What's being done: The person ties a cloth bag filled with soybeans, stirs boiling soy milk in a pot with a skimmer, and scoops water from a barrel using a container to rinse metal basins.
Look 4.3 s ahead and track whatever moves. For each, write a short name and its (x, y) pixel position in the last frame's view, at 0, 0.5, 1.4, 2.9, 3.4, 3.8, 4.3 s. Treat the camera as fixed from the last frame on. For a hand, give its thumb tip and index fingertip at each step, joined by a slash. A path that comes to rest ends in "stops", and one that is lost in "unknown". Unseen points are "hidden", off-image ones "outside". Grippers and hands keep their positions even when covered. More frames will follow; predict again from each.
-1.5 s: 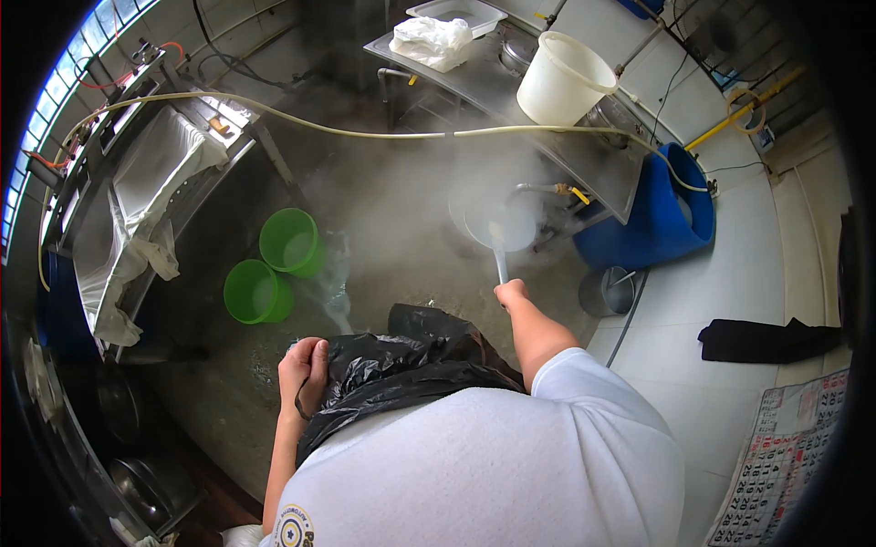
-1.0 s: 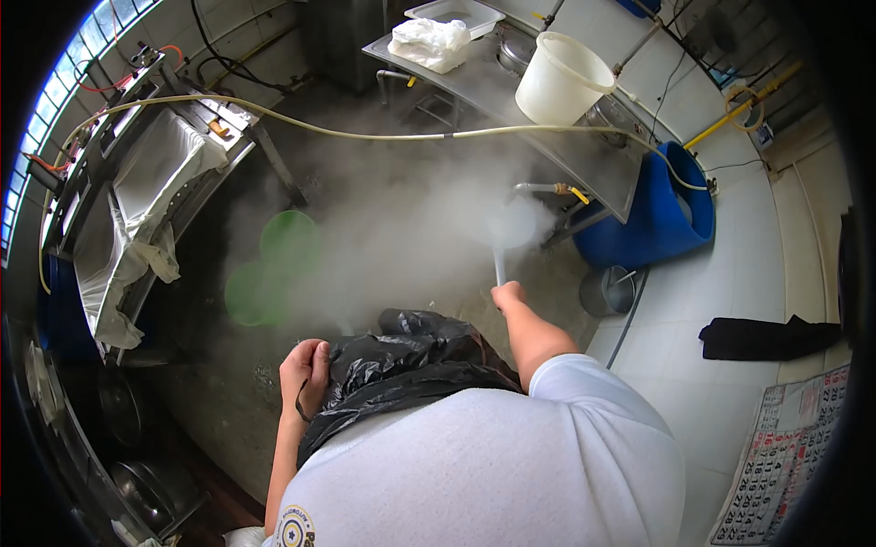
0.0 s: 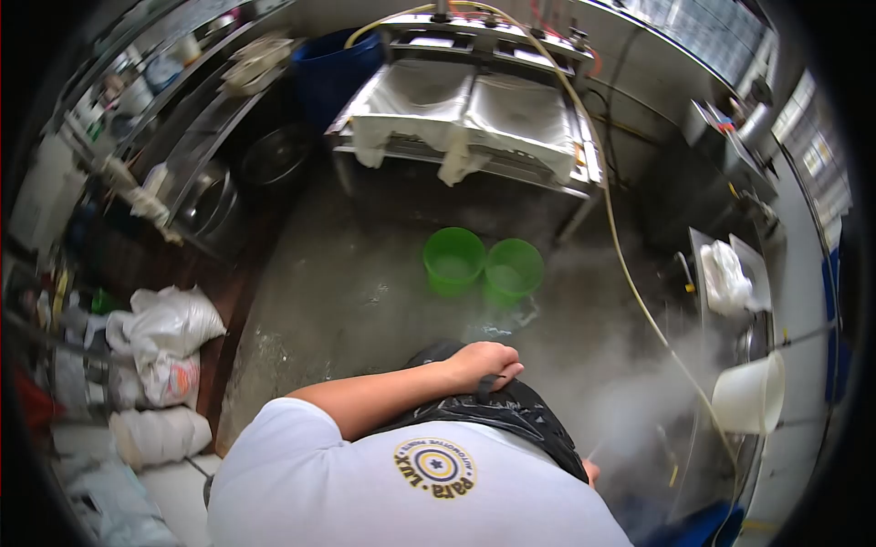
left hand: (519, 369)/(510, 368) (489, 361)/(480, 362) (496, 367)/(487, 366) (527, 373)/(518, 373) stops
right hand: (580, 461)/(580, 465) (580, 439)/(582, 444) (589, 450)/(592, 453) (592, 465)/(591, 468) (586, 471)/(584, 473) stops

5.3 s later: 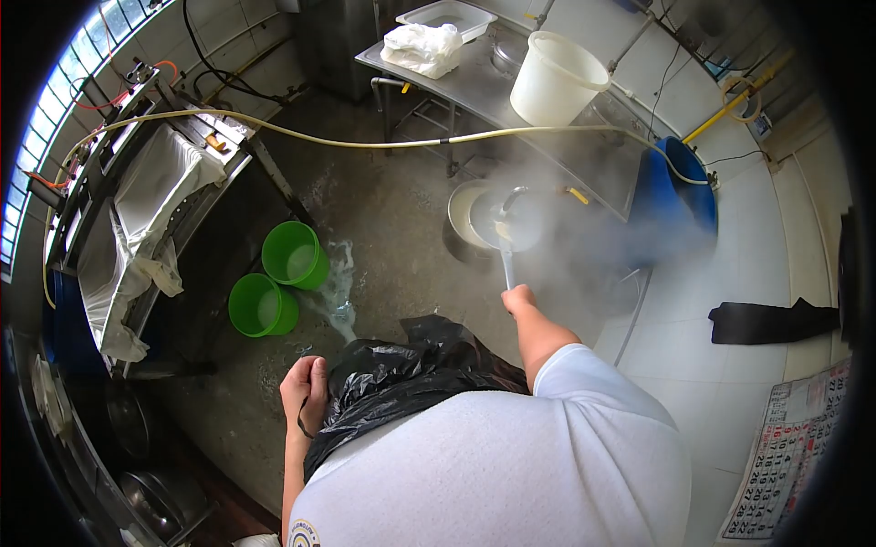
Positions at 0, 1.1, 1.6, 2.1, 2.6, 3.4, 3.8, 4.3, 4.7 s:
long-handled mesh skimmer: (504, 230) (487, 223) (497, 220) (491, 218) (484, 212) (520, 193) (522, 186) (525, 187) (451, 210)
left hand: (319, 361)/(321, 365) (242, 307)/(231, 291) (346, 283)/(339, 275) (333, 270)/(331, 273) (367, 242)/(360, 233) (523, 232)/(524, 256) (525, 236)/(527, 243) (515, 235)/(511, 241) (441, 271)/(439, 276)
right hand: (509, 295)/(512, 298) (503, 290)/(509, 290) (514, 286)/(520, 285) (520, 285)/(525, 285) (498, 266)/(506, 273) (518, 249)/(531, 247) (541, 232)/(542, 232) (565, 207)/(568, 202) (529, 258)/(529, 260)

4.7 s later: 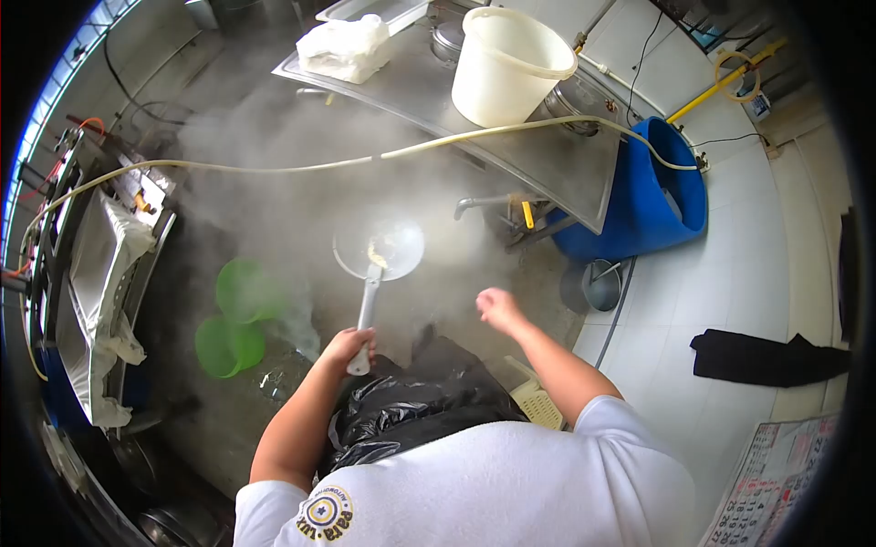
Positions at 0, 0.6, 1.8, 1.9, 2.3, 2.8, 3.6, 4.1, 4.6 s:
long-handled mesh skimmer: (378, 257) (217, 486) (165, 481) hidden hidden hidden (300, 289) (390, 207) (470, 205)
left hand: (373, 332)/(372, 336) (263, 509)/(266, 509) (169, 457)/(173, 457) (183, 430)/(184, 430) (183, 470)/(186, 471) (186, 469)/(189, 475) (261, 319)/(256, 329) (339, 279)/(335, 286) (431, 268)/(431, 277)
right hand: (478, 298)/(480, 297) (238, 446)/(237, 434) (205, 399)/(214, 393) (200, 413)/(209, 407) (215, 436)/(223, 430) (398, 498)/(399, 502) (481, 439)/(485, 447) (522, 258)/(538, 248) (534, 220)/(537, 210)

